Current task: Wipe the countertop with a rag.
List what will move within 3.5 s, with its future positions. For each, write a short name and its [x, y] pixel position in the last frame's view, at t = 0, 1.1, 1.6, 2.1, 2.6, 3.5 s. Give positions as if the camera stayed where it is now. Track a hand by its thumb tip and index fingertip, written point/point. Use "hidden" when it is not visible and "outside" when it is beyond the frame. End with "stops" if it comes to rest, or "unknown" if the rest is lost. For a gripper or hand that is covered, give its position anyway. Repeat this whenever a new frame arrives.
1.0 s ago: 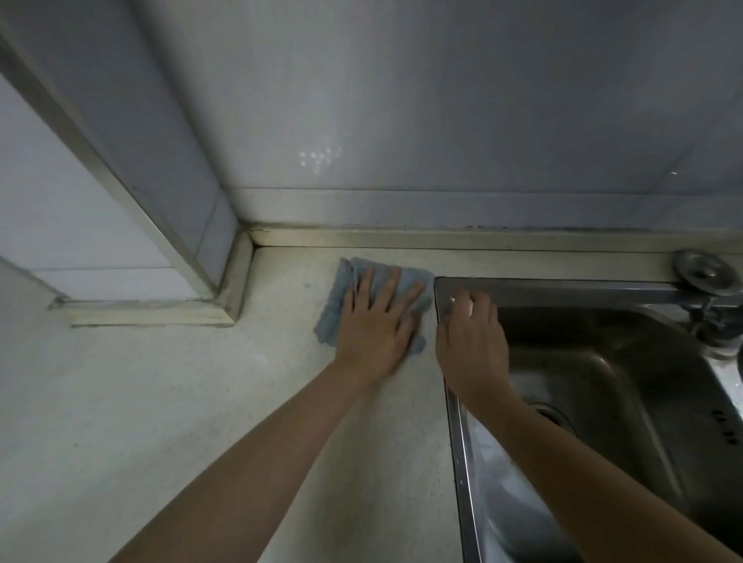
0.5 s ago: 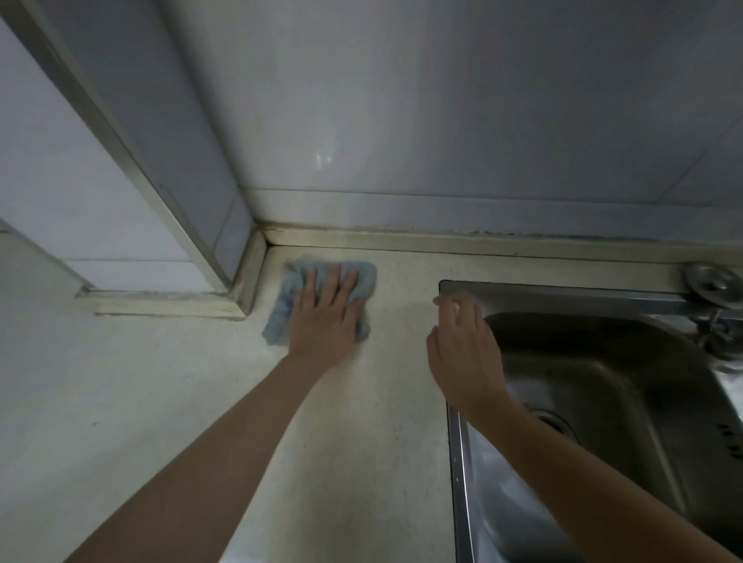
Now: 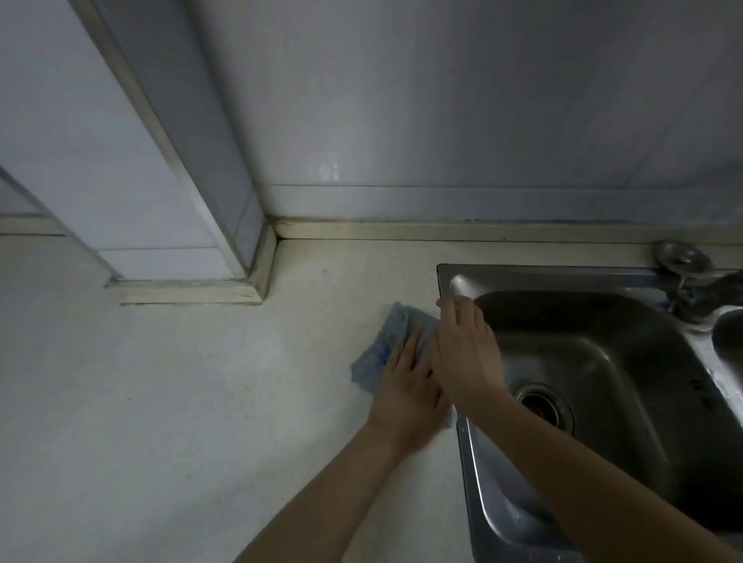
blue rag: [401, 360] [356, 449] outside outside [144, 436] [97, 352]
left hand: [453, 387]/[443, 347] [402, 476]/[400, 418] outside outside [175, 479]/[179, 425] [120, 375]/[133, 350]
right hand: [435, 332]/[440, 301] [463, 445]/[469, 407] [376, 500]/[382, 451] [162, 554]/[166, 499] [135, 481]/[129, 419] [198, 439]/[198, 381]

